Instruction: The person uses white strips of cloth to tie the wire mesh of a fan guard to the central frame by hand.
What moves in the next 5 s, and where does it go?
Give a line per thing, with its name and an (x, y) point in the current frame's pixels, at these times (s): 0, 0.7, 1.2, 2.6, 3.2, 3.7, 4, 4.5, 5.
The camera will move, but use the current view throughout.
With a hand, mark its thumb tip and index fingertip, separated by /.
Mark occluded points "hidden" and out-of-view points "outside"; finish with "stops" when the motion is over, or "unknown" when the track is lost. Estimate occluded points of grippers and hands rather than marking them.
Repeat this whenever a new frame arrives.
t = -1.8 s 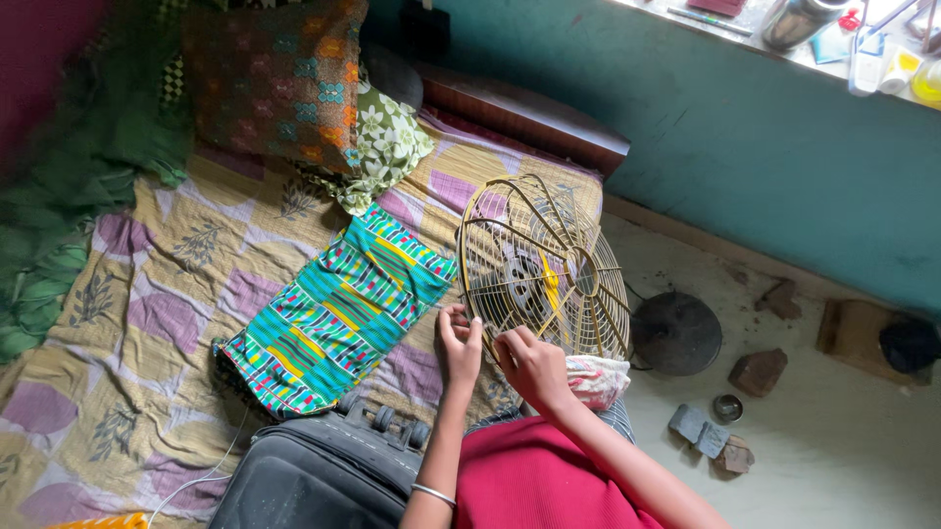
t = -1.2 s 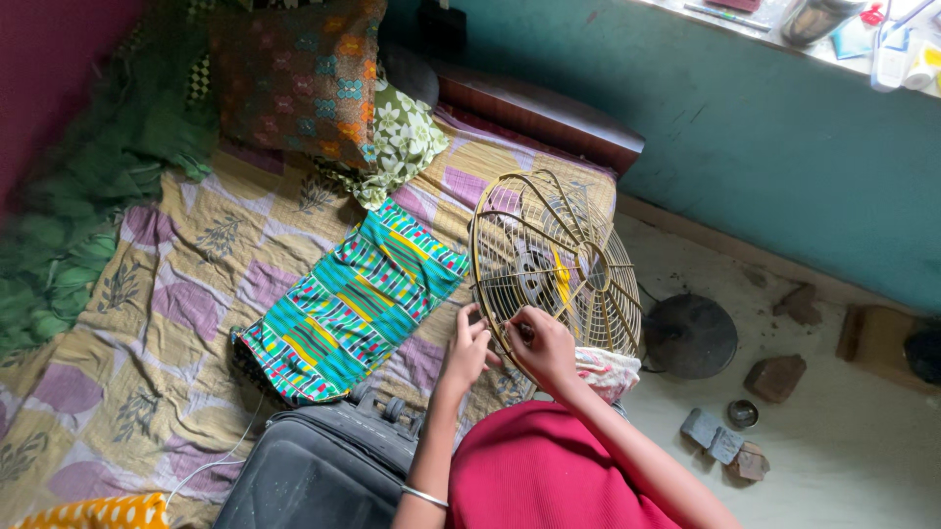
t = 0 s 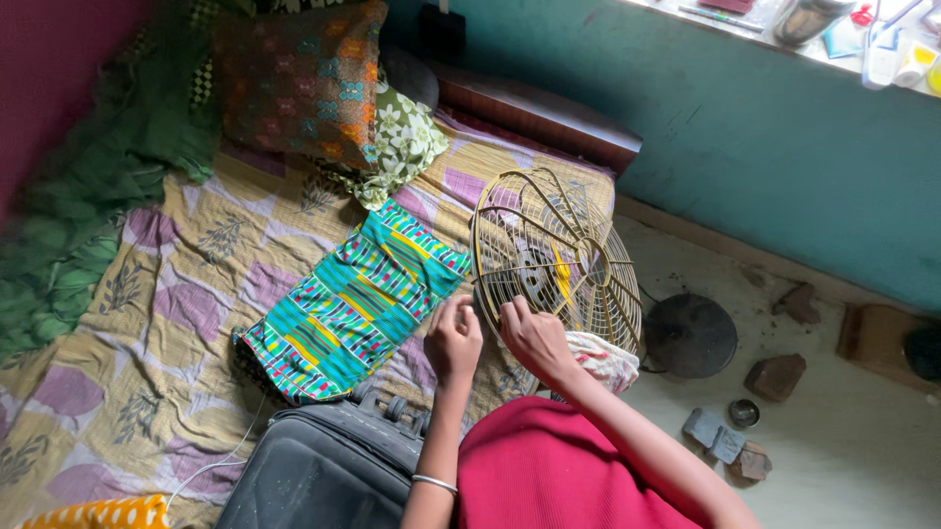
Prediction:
white cloth rag with red stripes: (600, 361) (613, 363) (614, 362) (595, 361) (616, 347) (632, 374) (645, 387) (690, 405) (793, 403)
left hand: (471, 311)/(471, 300) (503, 340)/(495, 342) (492, 334)/(486, 338) (475, 297)/(470, 302) (494, 336)/(492, 336) (486, 358)/(484, 351) (571, 376)/(567, 348) (689, 388)/(678, 381) (778, 424)/(767, 415)
right hand: (504, 318)/(509, 316) (524, 335)/(523, 327) (526, 320)/(523, 318) (511, 293)/(515, 290) (555, 333)/(542, 324) (642, 331)/(640, 318) (644, 360)/(638, 346) (711, 410)/(715, 396) (803, 438)/(810, 424)

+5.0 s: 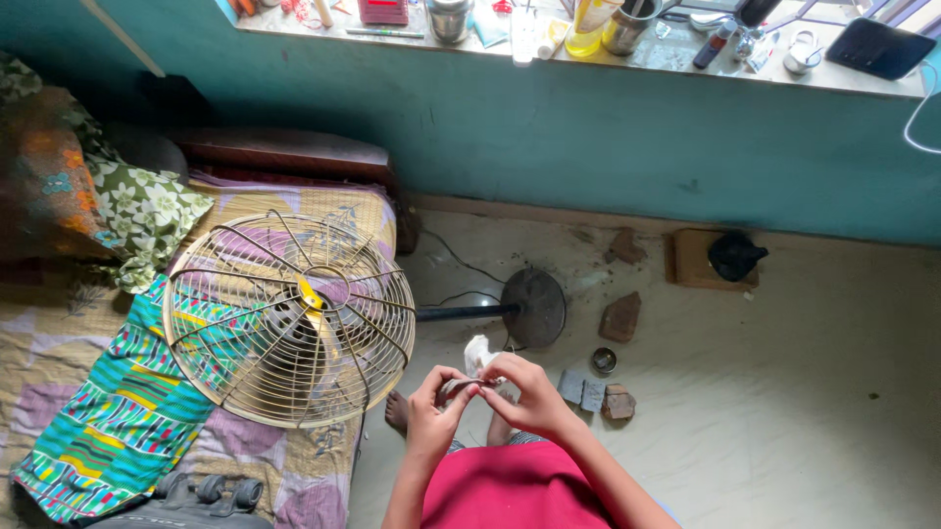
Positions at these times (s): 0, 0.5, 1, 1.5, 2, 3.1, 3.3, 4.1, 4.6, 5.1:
white cloth rag with red stripes: (478, 363) (484, 385) (392, 420) (295, 449) (298, 333) (290, 378) (293, 371) (312, 381) (323, 396) (325, 427)
pedestal fan with yellow wire guard: (290, 317) (290, 317) (290, 317) (290, 317) (290, 317) (322, 308) (323, 307) (331, 319) (328, 322) (330, 327)
left hand: (473, 385)/(465, 380) (472, 396)/(472, 391) (363, 417)/(362, 423) (245, 438)/(254, 437) (316, 394)/(335, 388) (254, 377)/(246, 378) (255, 380)/(248, 379) (257, 391)/(250, 390) (258, 374)/(250, 374) (254, 368)/(248, 369)
right hand: (483, 393)/(486, 378) (492, 404)/(488, 396) (413, 397)/(410, 401) (319, 447)/(325, 452) (315, 310)/(292, 293) (249, 346)/(235, 336) (255, 341)/(238, 331) (315, 321)/(305, 313) (316, 318)/(309, 303) (225, 368)/(229, 363)

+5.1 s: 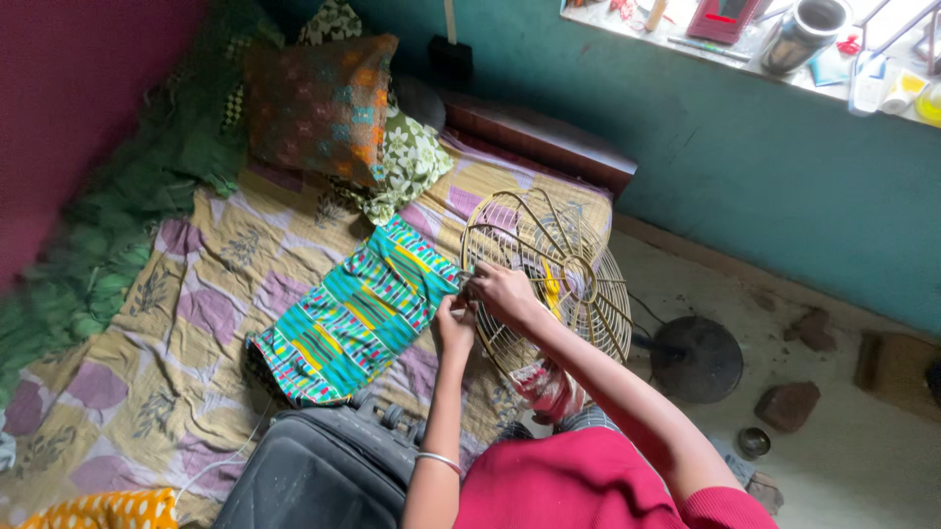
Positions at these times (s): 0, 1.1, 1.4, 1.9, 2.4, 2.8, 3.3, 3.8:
white cloth rag with red stripes: (548, 385) (580, 356) (589, 344) (586, 354) (581, 355) (584, 356) (592, 330) (593, 348)
left hand: (473, 303)/(466, 302) (502, 283)/(475, 262) (502, 277)/(475, 261) (500, 276)/(474, 263) (498, 289)/(472, 274) (503, 282)/(476, 269) stops
right hand: (475, 297)/(477, 293) (484, 255)/(481, 251) (518, 261)/(516, 254) (565, 286)/(565, 284) (484, 265)/(480, 258) (571, 299)/(564, 291) (516, 224)/(505, 216) (586, 303)/(566, 280)

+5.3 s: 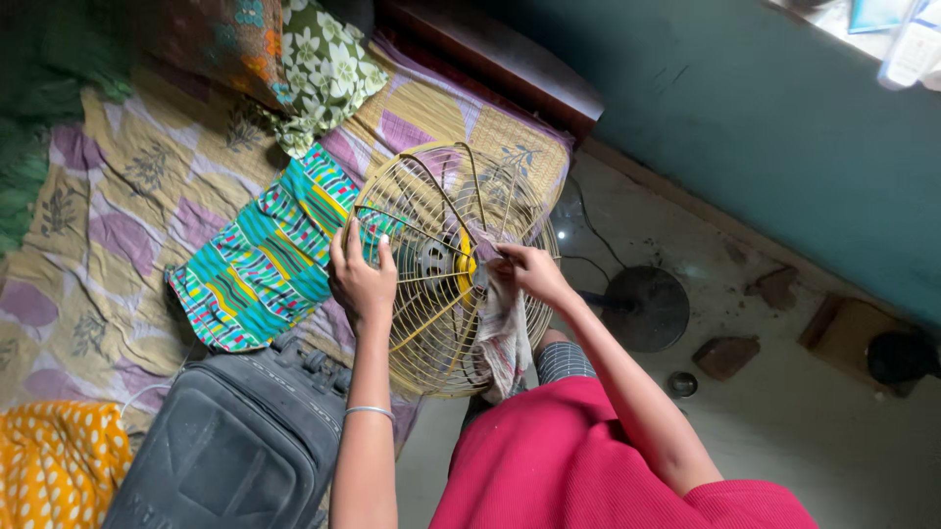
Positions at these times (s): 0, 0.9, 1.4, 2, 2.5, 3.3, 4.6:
white cloth rag with red stripes: (501, 317) (522, 308) (517, 310) (526, 305) (539, 303) (547, 309) (545, 301)
pedestal fan with yellow wire guard: (453, 267) (466, 261) (462, 260) (463, 259) (463, 261) (466, 255) (464, 251)
left hand: (381, 240)/(354, 219) (431, 249)/(418, 218) (426, 255)/(414, 227) (424, 252)/(414, 225) (424, 254)/(416, 227) (431, 242)/(425, 214) (425, 241)/(419, 214)
right hand: (511, 262)/(498, 242) (518, 180)/(511, 174) (522, 274)/(509, 230) (529, 210)/(524, 178) (576, 209)/(562, 196) (568, 210)/(558, 196) (558, 229)/(552, 216)

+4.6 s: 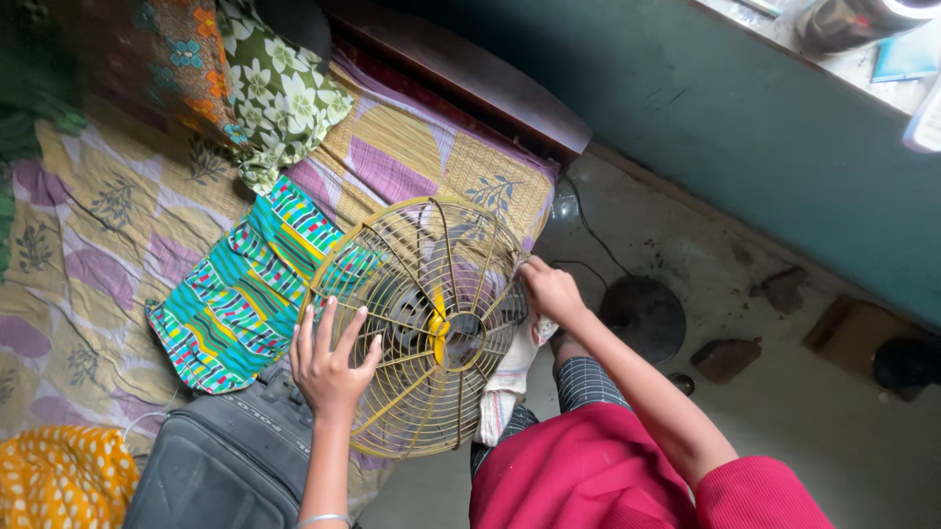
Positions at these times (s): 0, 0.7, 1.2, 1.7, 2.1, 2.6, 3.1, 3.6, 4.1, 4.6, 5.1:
white cloth rag with red stripes: (515, 367) (536, 360) (557, 302) (569, 339) (541, 415) (497, 441) (584, 316) (586, 293) (555, 296) stops
left hand: (373, 335)/(363, 311) (374, 342)/(365, 317) (373, 334)/(364, 309) (378, 328)/(362, 296) (509, 463)/(505, 414) (480, 422)/(483, 424) (531, 370)/(526, 356) (483, 349)/(488, 333) (474, 315)/(476, 304) (489, 308)/(485, 313) (480, 308)/(474, 310)
right hand: (530, 287)/(523, 272) (547, 252)/(544, 240) (567, 300)/(570, 280) (576, 354)/(576, 347) (530, 443)/(525, 431) (511, 467)/(514, 450) (560, 381)/(551, 369) (538, 333)/(535, 323) (498, 306)/(495, 306) (498, 317)/(492, 305) (503, 333)/(477, 309)

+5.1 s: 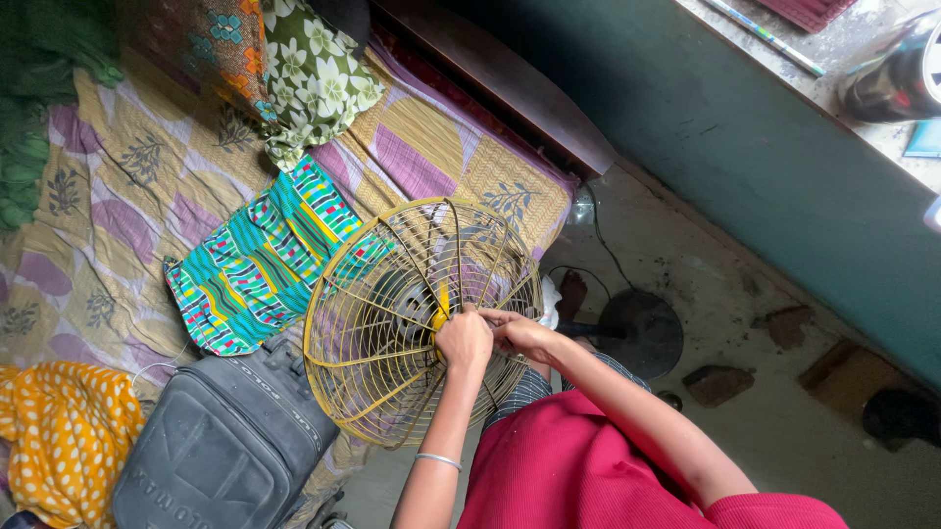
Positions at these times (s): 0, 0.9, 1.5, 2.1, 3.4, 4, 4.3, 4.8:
white cloth rag with red stripes: (544, 304) (503, 311) (507, 307) (527, 304) (544, 316) (544, 301) (555, 294) (544, 309)
left hand: (473, 313)/(467, 314) (448, 308)/(452, 302) (444, 292)/(448, 289) (461, 300)/(464, 298) (496, 317)/(506, 311) (486, 310)/(467, 295) (477, 313)/(464, 296) (477, 313)/(472, 293)
right hand: (492, 340)/(470, 313) (501, 320)/(514, 316) (509, 311)/(513, 312) (524, 311)/(531, 315) (531, 367)/(535, 358) (502, 330)/(501, 318) (514, 318)/(504, 306) (492, 320)/(488, 305)

